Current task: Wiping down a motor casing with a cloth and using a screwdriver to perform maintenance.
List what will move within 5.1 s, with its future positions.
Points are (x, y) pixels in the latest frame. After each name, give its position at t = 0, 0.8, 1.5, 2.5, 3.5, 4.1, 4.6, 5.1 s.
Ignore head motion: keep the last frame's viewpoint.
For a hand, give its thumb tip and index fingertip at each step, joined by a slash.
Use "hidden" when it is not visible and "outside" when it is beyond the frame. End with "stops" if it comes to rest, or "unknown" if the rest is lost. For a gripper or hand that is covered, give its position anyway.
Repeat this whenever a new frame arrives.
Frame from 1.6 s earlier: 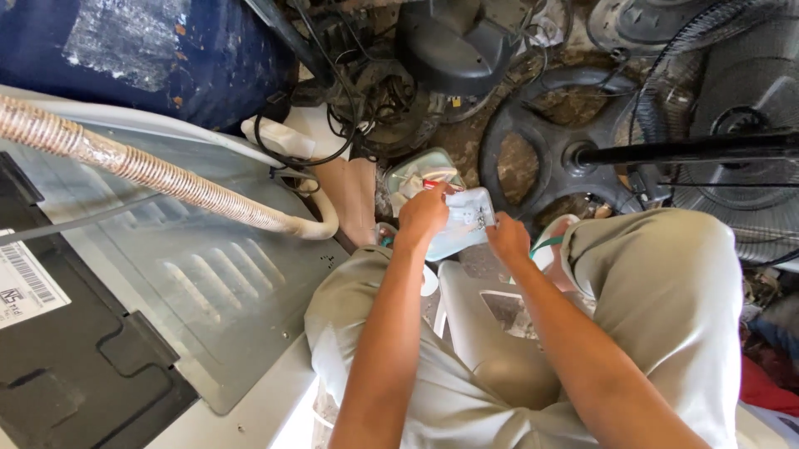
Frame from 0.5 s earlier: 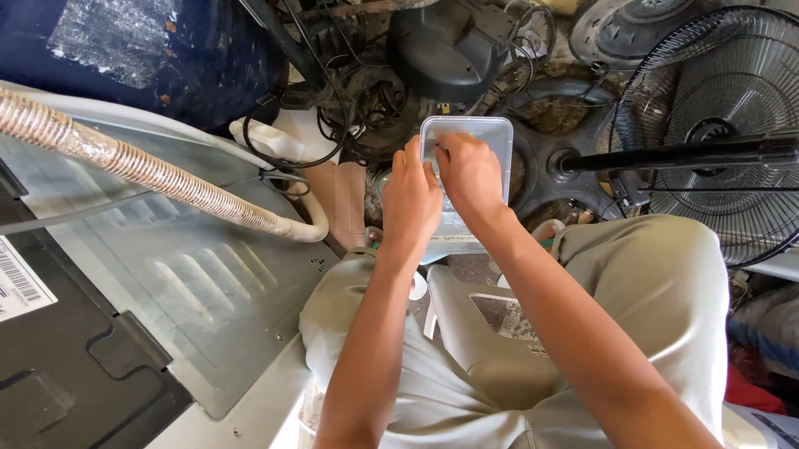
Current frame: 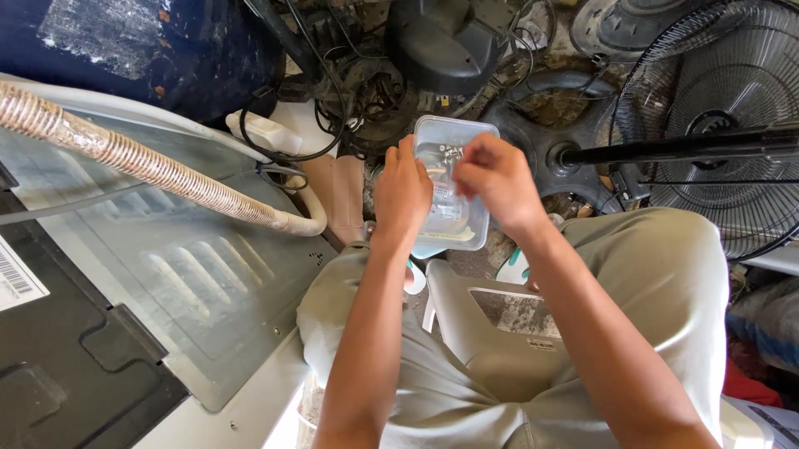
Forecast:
clear plastic container: (449, 183) (442, 223) (440, 214) (425, 213) (432, 240) stops
white cloth: (389, 189) (389, 189) (389, 189) (386, 153) (630, 270) outside outside outside
black plastic tube-shaped knob: hidden hidden hidden (363, 165) hidden hidden outside (767, 336)
left hand: (414, 164)/(412, 142) (435, 217)/(445, 210) (426, 201)/(423, 193) (373, 161)/(373, 163) (555, 211)/(546, 204) (756, 291)/(716, 279) outside (768, 335)/(771, 282)
right hand: (462, 172)/(461, 165) (458, 196)/(454, 194) (453, 190)/(460, 193) (454, 200)/(464, 201) (622, 202)/(609, 201) (682, 339)/(714, 318) outside outside/(797, 347)

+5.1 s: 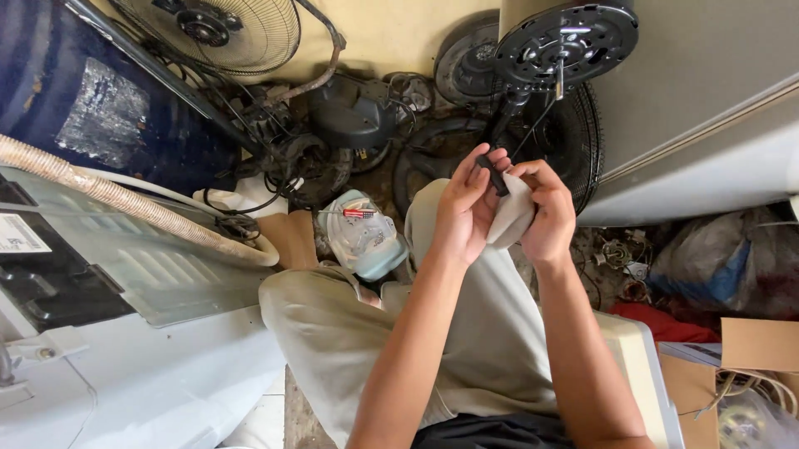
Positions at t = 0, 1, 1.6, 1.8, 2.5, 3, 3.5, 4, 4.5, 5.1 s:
white cloth: (512, 212) (514, 228) (489, 206) (484, 210) (522, 197) (481, 189) (458, 184) (496, 200) (505, 196) (508, 178)
black plastic tube-shaped knob: (494, 176) (507, 186) (471, 178) (465, 175) (457, 196) (485, 179) (458, 173) (461, 173) (489, 190) (491, 176)
left hand: (485, 171)/(485, 145) (527, 209)/(518, 164) (468, 173)/(464, 158) (457, 175)/(449, 161) (447, 186)/(455, 172) (466, 187)/(462, 166) (438, 182)/(430, 164) (443, 182)/(435, 164) (478, 195)/(470, 175) (472, 190)/(469, 174)
right hand: (532, 191)/(512, 177) (527, 189)/(496, 184) (512, 165)/(496, 173) (502, 169)/(485, 166) (563, 153)/(534, 159) (533, 186)/(531, 163) (520, 183)/(503, 170) (520, 171)/(509, 183) (513, 201)/(503, 179) (519, 178)/(510, 166)

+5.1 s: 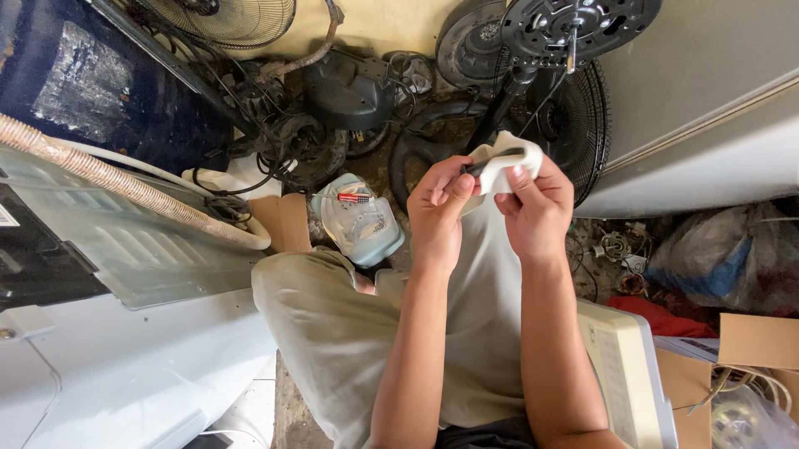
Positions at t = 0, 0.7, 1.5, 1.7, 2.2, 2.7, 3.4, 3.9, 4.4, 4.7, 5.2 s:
white cloth: (508, 163) (502, 176) (471, 195) (473, 199) (485, 215) (476, 187) (492, 177) (480, 181) (488, 197) (480, 199) (465, 198)
black plastic tube-shaped knob: (491, 161) (505, 164) (458, 174) (455, 177) (469, 179) (459, 174) (495, 160) (488, 166) (485, 177) (461, 201) (455, 175)
left hand: (470, 176)/(468, 158) (478, 176)/(476, 159) (450, 181)/(460, 156) (439, 180)/(448, 155) (465, 177)/(460, 151) (459, 182)/(447, 146) (481, 187)/(486, 162) (476, 180)/(483, 160) (471, 182)/(477, 168) (460, 184)/(467, 167) (453, 177)/(457, 164)
right hand: (520, 164)/(511, 152) (481, 176)/(486, 166) (466, 188)/(464, 191) (476, 187)/(470, 200) (494, 192)/(491, 212) (463, 191)/(462, 189) (482, 175)/(478, 183) (482, 177)/(478, 185) (475, 186)/(487, 202) (462, 193)/(469, 206) (467, 185)/(461, 203)

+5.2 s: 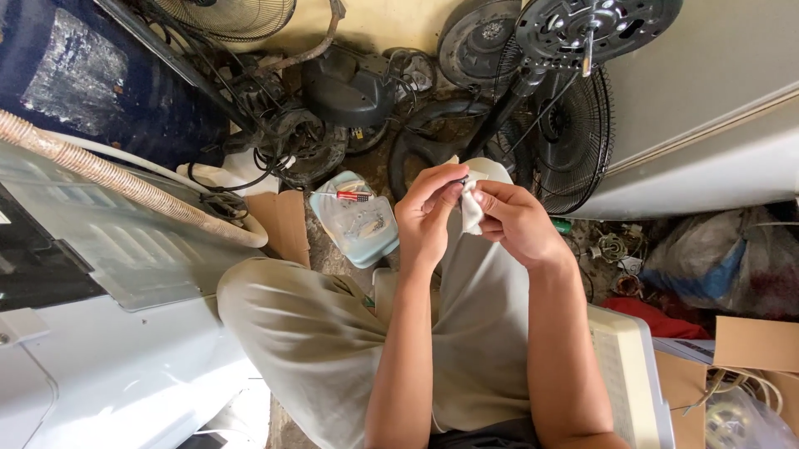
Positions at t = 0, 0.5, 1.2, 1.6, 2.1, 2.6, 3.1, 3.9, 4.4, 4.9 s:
white cloth: (472, 206) (460, 211) (489, 190) (475, 177) (464, 177) (453, 233) (451, 228) (481, 176) (468, 187) (477, 194)
black plastic tube-shaped knob: (463, 182) (452, 182) (464, 182) (466, 182) (468, 190) (455, 192) (411, 187) (453, 182) (463, 190) (473, 197)
left hand: (461, 184)/(466, 170) (446, 177)/(448, 166) (448, 184)/(446, 173) (458, 184)/(461, 174) (454, 187)/(466, 172) (449, 196)/(456, 175) (400, 177)/(419, 175) (451, 188)/(454, 161) (459, 194)/(470, 183) (467, 191)/(471, 211)
right hand: (475, 192)/(468, 210) (461, 201)/(468, 229) (499, 170)/(479, 182) (465, 186)/(459, 182) (461, 187)/(464, 210) (468, 190)/(468, 220) (464, 197)/(455, 216) (463, 184)/(477, 190) (474, 188)/(469, 185) (481, 167)/(482, 199)

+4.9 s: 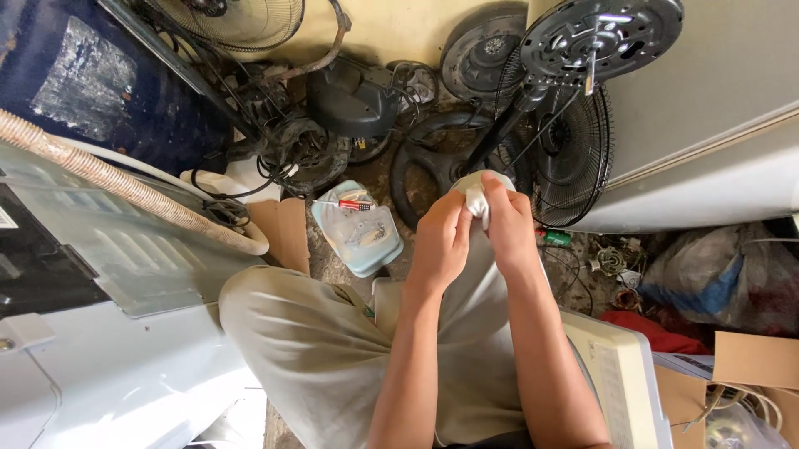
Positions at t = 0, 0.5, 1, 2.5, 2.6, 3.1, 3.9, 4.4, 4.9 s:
white cloth: (476, 200) (489, 196) (472, 221) (497, 207) (504, 202) (497, 200) (470, 223) (474, 219) (478, 212)
black plastic tube-shaped knob: (472, 202) (482, 210) (425, 189) hidden hidden (483, 189) (450, 195) (457, 188) (437, 182)
left hand: (466, 196)/(470, 216) (459, 194)/(483, 202) (409, 183)/(440, 199) (495, 198)/(503, 192) (490, 195)/(497, 187) (471, 193)/(479, 185) (464, 195)/(459, 186) (469, 195)/(452, 175) (438, 183)/(443, 169)
right hand: (479, 173)/(480, 205) (511, 165)/(495, 202) (498, 223)/(479, 175) (530, 175)/(511, 197) (546, 170)/(521, 180) (525, 191)/(508, 176) (479, 176)/(477, 202) (494, 178)/(471, 202) (494, 183)/(479, 193)

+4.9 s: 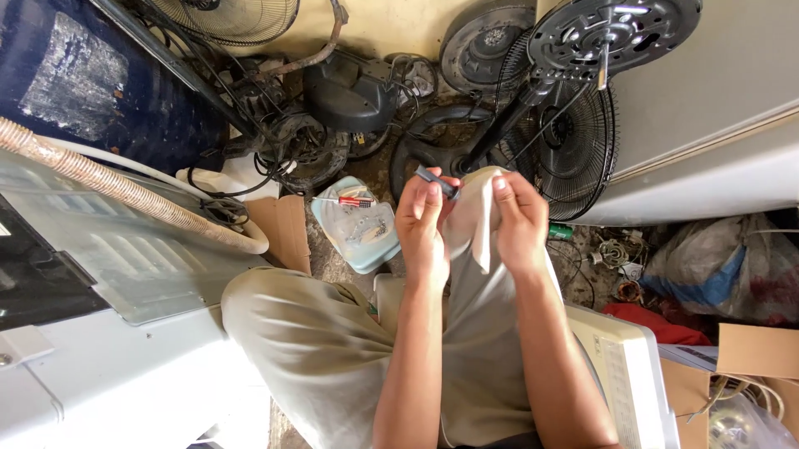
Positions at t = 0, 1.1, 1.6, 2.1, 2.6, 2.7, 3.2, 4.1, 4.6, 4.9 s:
white cloth: (479, 212) (486, 197) (497, 164) (488, 170) (501, 172) (490, 184) (488, 179) (480, 189) (464, 193) (478, 199)
black plastic tube-shaped knob: (437, 182) (484, 190) (474, 174) (474, 166) (479, 179) (486, 172) (469, 188) (457, 196) (444, 186) (450, 188)
left hand: (439, 183)/(443, 169) (471, 195)/(473, 187) (476, 189)/(465, 174) (468, 193)/(464, 177) (477, 196)/(470, 176) (475, 195)/(470, 174) (469, 193)/(472, 179) (473, 199)/(465, 182) (452, 190)/(448, 169) (441, 188)/(438, 167)
right hand: (495, 182)/(481, 193) (508, 184)/(486, 179) (503, 184)/(504, 168) (473, 196)/(471, 186) (501, 181)/(499, 171) (488, 191)/(484, 185) (491, 184)/(487, 177) (486, 184)/(484, 171) (468, 193)/(467, 184) (482, 187)/(479, 179)

